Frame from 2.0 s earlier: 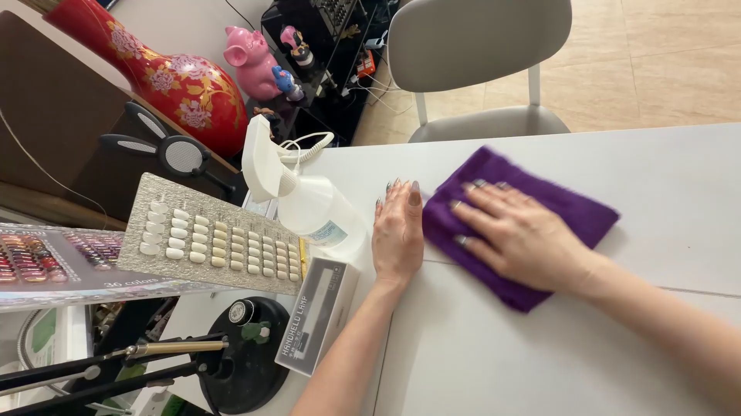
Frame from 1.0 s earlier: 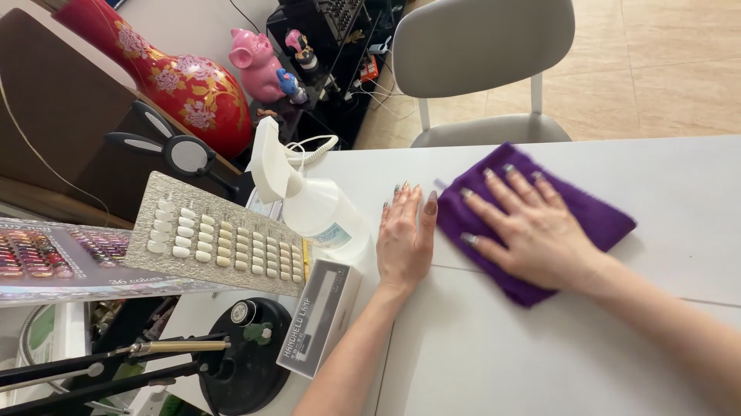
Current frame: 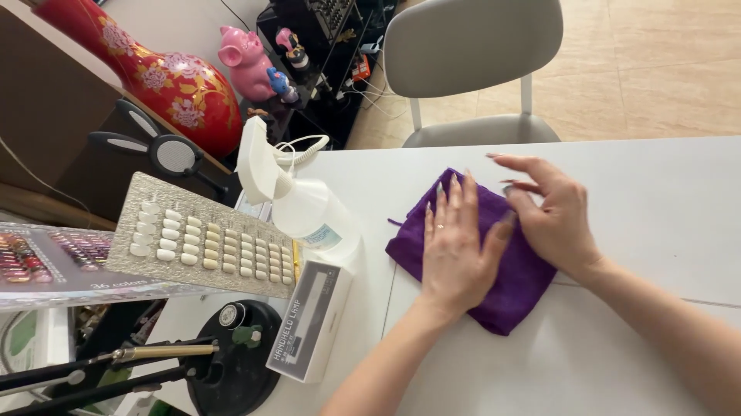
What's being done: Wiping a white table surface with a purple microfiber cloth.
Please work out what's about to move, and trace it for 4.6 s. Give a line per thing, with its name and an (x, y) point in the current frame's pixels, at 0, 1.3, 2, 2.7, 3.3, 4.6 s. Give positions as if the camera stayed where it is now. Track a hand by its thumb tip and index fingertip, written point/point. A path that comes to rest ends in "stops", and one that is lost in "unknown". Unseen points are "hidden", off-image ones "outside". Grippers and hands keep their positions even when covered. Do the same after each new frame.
purple microfiber cloth: (472, 251) (438, 230) (470, 267) (493, 255) (489, 256) (485, 258)
left hand: (508, 224)/(467, 177) (486, 221)/(430, 176) (485, 246)/(460, 205) (417, 197)/(417, 182) (423, 198)/(410, 177) (428, 199)/(413, 179)
right hand: (516, 187)/(496, 154) (487, 211)/(485, 162) (475, 213)/(467, 169) (436, 281)/(425, 222) (429, 272)/(424, 212) (429, 278)/(422, 227)

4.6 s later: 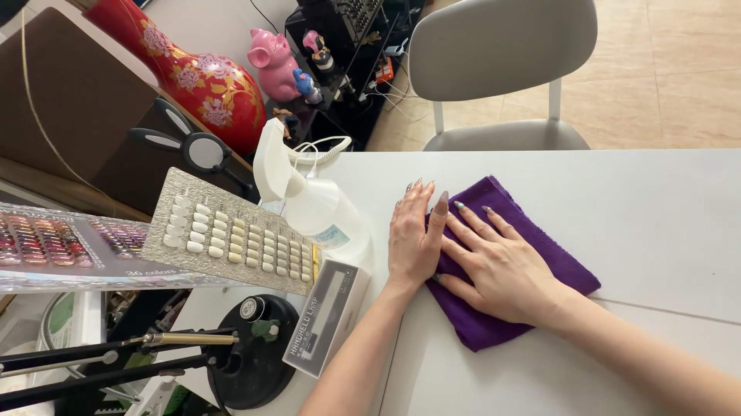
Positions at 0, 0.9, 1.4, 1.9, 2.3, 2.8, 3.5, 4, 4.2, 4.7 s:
purple microfiber cloth: (500, 263) (500, 263) (501, 257) (506, 257) (503, 233) (497, 223) (522, 251) (517, 248) (502, 220) (509, 237)
right hand: (443, 281)/(437, 230) (442, 279)/(435, 229) (445, 273)/(443, 221) (451, 274)/(448, 220) (444, 247)/(448, 195) (439, 237)/(445, 186) (461, 266)/(459, 209) (455, 263)/(455, 206) (440, 232)/(447, 181) (440, 234)/(448, 181)

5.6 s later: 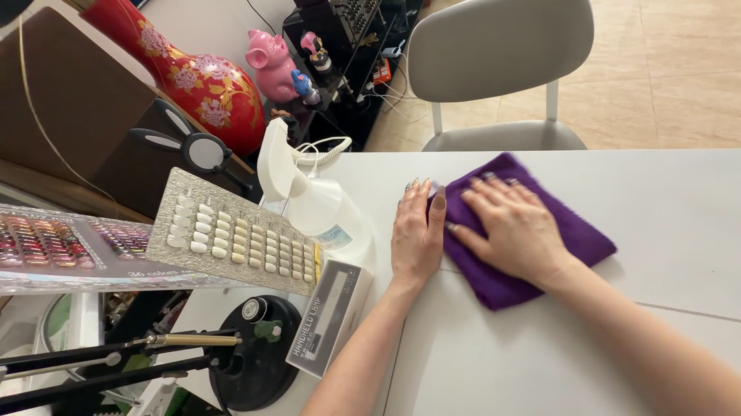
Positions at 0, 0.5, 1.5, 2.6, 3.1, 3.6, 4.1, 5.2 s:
purple microfiber cloth: (516, 231) (511, 219) (515, 215) (492, 240) (493, 240) (498, 229) (503, 229) (504, 218)
right hand: (457, 229)/(470, 191) (457, 222)/(476, 174) (462, 220)/(472, 172) (444, 258)/(438, 210) (443, 254)/(445, 206) (443, 245)/(445, 197) (448, 243)/(451, 196) (451, 230)/(456, 182)

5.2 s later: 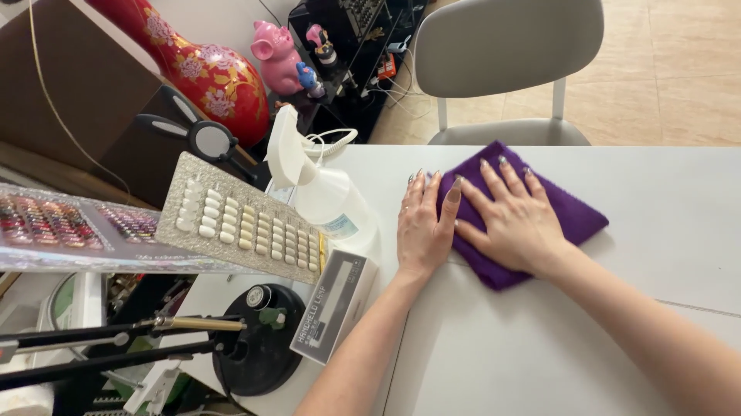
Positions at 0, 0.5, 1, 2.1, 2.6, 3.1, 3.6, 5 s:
purple microfiber cloth: (513, 215) (519, 219) (538, 207) (515, 231) (509, 231) (519, 221) (529, 212) (545, 207)
right hand: (459, 225)/(465, 178) (463, 230)/(470, 181) (479, 214)/(495, 163) (461, 257)/(460, 204) (457, 243)/(458, 198) (467, 227)/(466, 184) (473, 213)/(481, 168) (485, 209)/(501, 166)

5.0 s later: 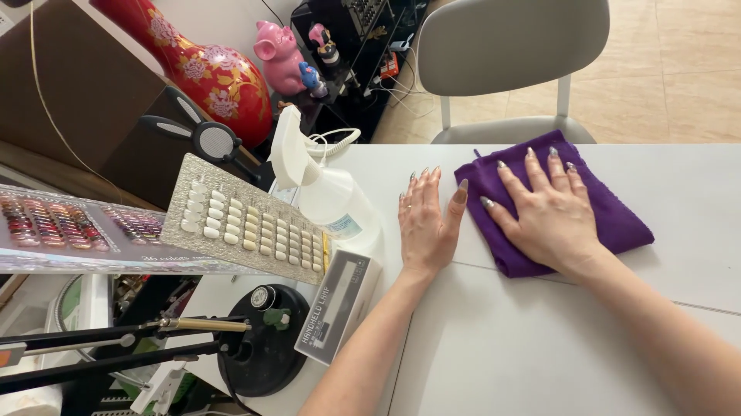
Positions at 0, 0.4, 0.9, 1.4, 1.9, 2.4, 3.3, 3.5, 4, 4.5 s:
purple microfiber cloth: (550, 206) (534, 211) (542, 203) (543, 203) (541, 203) (540, 205) (538, 206) (516, 225) (506, 230) (511, 228)
right hand: (490, 207)/(506, 164) (479, 214)/(493, 163) (486, 206)/(497, 162) (489, 207)/(495, 167) (486, 211)/(499, 164) (486, 214)/(496, 165) (486, 213)/(497, 161) (464, 239)/(463, 190) (460, 249)/(456, 199) (461, 246)/(460, 198)

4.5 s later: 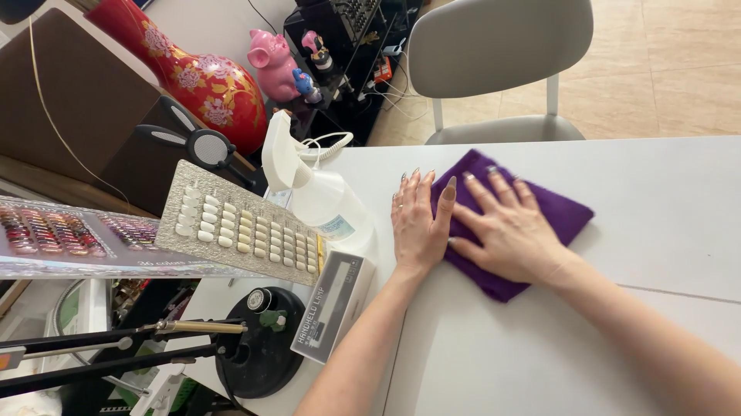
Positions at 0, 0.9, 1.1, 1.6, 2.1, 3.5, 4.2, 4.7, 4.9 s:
purple microfiber cloth: (504, 225) (524, 211) (502, 231) (497, 234) (497, 231) (502, 214) (515, 207) (515, 208) (488, 227)
right hand: (455, 244)/(452, 198) (471, 226)/(484, 172) (454, 249)/(459, 190) (451, 250)/(454, 198) (454, 249)/(451, 202) (454, 225)/(459, 176) (465, 221)/(474, 174) (465, 223)/(480, 168) (447, 244)/(451, 192)

